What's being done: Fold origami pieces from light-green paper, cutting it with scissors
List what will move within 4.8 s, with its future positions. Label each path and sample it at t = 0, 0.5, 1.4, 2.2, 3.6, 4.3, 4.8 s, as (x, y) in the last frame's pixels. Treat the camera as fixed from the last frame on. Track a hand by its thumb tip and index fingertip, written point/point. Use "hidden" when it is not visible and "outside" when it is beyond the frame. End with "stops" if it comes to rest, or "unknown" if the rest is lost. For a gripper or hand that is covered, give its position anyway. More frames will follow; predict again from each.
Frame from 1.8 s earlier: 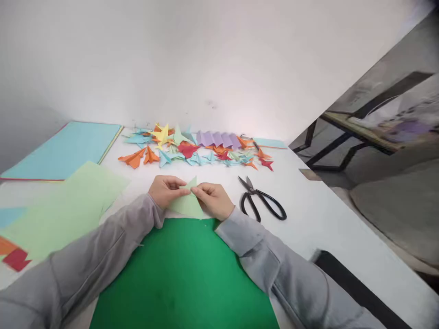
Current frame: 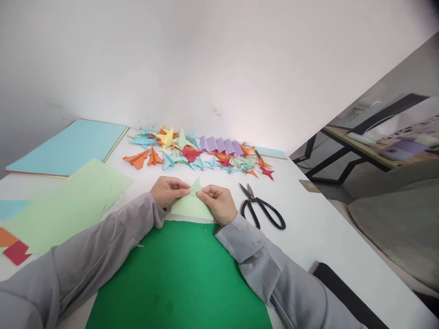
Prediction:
light-green folded origami paper: (193, 204) (188, 208) (186, 211) (193, 211) stops
left hand: (194, 192)/(190, 189) (193, 189)/(190, 189) (178, 203)/(185, 204) (174, 211)/(186, 207) (180, 210)/(188, 210) (184, 211)/(187, 210) (180, 212)/(190, 205)
right hand: (195, 194)/(199, 196) (190, 200)/(193, 199) (191, 199)/(190, 198) (194, 196)/(194, 191) (192, 196)/(191, 191) (193, 197)/(191, 191) (195, 197)/(190, 198)

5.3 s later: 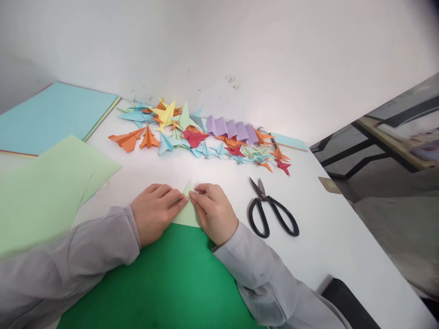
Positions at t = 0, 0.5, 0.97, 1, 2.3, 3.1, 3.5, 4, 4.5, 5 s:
light-green folded origami paper: (188, 209) (185, 208) (184, 210) (185, 209) (181, 208) (183, 206) (184, 206) (185, 189) (199, 192) (199, 194)
left hand: (173, 209)/(188, 200) (173, 208)/(188, 200) (178, 209)/(188, 200) (178, 209)/(188, 200) (172, 205)/(183, 201) (170, 193)/(176, 190) (178, 204)/(179, 196) (184, 179)/(176, 174) (187, 190)/(185, 181) (188, 195)/(182, 187)
right hand: (194, 198)/(187, 197) (192, 210)/(188, 200) (190, 207)/(189, 206) (190, 207)/(188, 205) (186, 208)/(185, 200) (196, 205)/(192, 209) (186, 206)/(190, 195) (199, 180)/(199, 174) (193, 189)/(192, 185) (187, 196)/(187, 190)

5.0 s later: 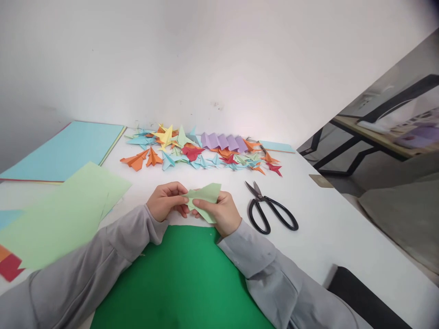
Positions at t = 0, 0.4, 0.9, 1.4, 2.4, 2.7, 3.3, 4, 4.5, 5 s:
left hand: (193, 200)/(187, 195) (197, 210)/(197, 192) (197, 202)/(194, 199) (196, 201)/(190, 205) (196, 201)/(187, 202) (196, 201)/(187, 203) (196, 202)/(188, 205) (196, 203)/(189, 205) (195, 199)/(190, 203) (197, 196)/(190, 192)
right hand: (193, 201)/(192, 197) (199, 198)/(200, 193) (206, 191)/(193, 196) (193, 201)/(194, 202) (200, 191)/(193, 197) (203, 189)/(194, 194) (198, 192)/(192, 200) (192, 201)/(195, 207) (192, 203)/(194, 205) (193, 200)/(195, 203)

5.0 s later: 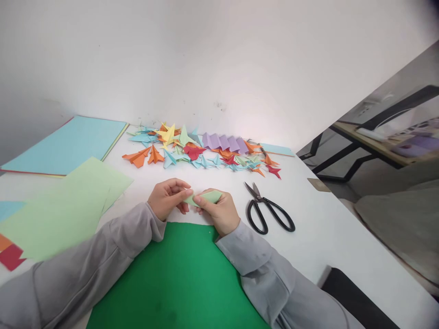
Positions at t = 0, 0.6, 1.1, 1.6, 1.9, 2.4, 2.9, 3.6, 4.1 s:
light-green folded origami paper: (203, 198) (200, 211) (198, 232) (196, 233) (198, 233) (201, 232) (197, 235) stops
left hand: (198, 194)/(190, 190) (193, 202)/(185, 194) (194, 217)/(192, 206) (201, 211)/(189, 213) (201, 208)/(192, 213) (198, 197)/(194, 212) (198, 193)/(187, 214) (198, 194)/(189, 213) (202, 212)/(187, 214)
right hand: (193, 198)/(195, 201) (220, 182)/(197, 202) (188, 215)/(204, 225) (186, 215)/(201, 225) (188, 214)/(204, 224) (188, 214)/(205, 224) (186, 216)/(202, 226) (184, 217)/(201, 226) (185, 217)/(188, 225)

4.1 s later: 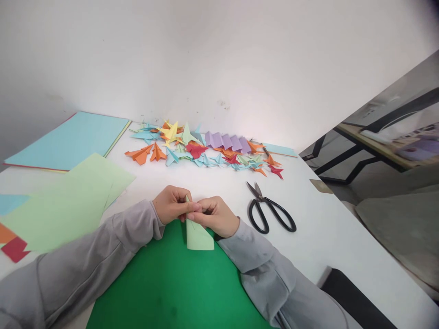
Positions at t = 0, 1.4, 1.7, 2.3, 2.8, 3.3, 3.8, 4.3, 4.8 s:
light-green folded origami paper: (197, 231) (195, 215) (193, 227) (194, 220) (200, 211) (200, 208) (198, 224) (193, 193) (197, 194)
left hand: (204, 209)/(189, 211) (202, 203)/(186, 214) (203, 219)/(204, 226) (205, 208)/(192, 224) (201, 202)/(185, 218) (202, 198)/(185, 215) (204, 215)/(198, 213) (193, 191)/(180, 183) (194, 192)/(187, 190)
right hand: (187, 215)/(190, 222) (199, 192)/(203, 212) (190, 208)/(198, 223) (196, 196)/(205, 218) (205, 187)/(209, 212) (206, 184)/(210, 210) (192, 205)/(204, 216) (196, 192)/(197, 201) (197, 193)/(199, 200)

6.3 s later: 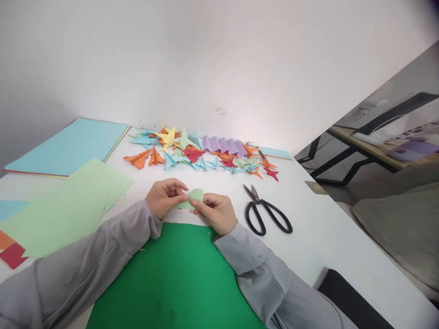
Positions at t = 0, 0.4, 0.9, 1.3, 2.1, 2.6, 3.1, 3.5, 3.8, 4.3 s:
left hand: (192, 198)/(188, 191) (192, 201)/(191, 202) (189, 198)/(194, 200) (182, 207)/(187, 209) (188, 206)/(188, 208) (187, 208)/(189, 212) (187, 208)/(189, 210) (183, 200)/(187, 196) (173, 200)/(187, 181) (189, 202)/(191, 199)
right hand: (190, 202)/(193, 209) (188, 208)/(193, 215) (204, 198)/(194, 197) (201, 205)/(190, 206) (193, 213)/(192, 209) (193, 212)/(193, 212) (194, 209)/(194, 211) (195, 203)/(196, 205) (206, 190)/(208, 193) (202, 203)/(201, 189)

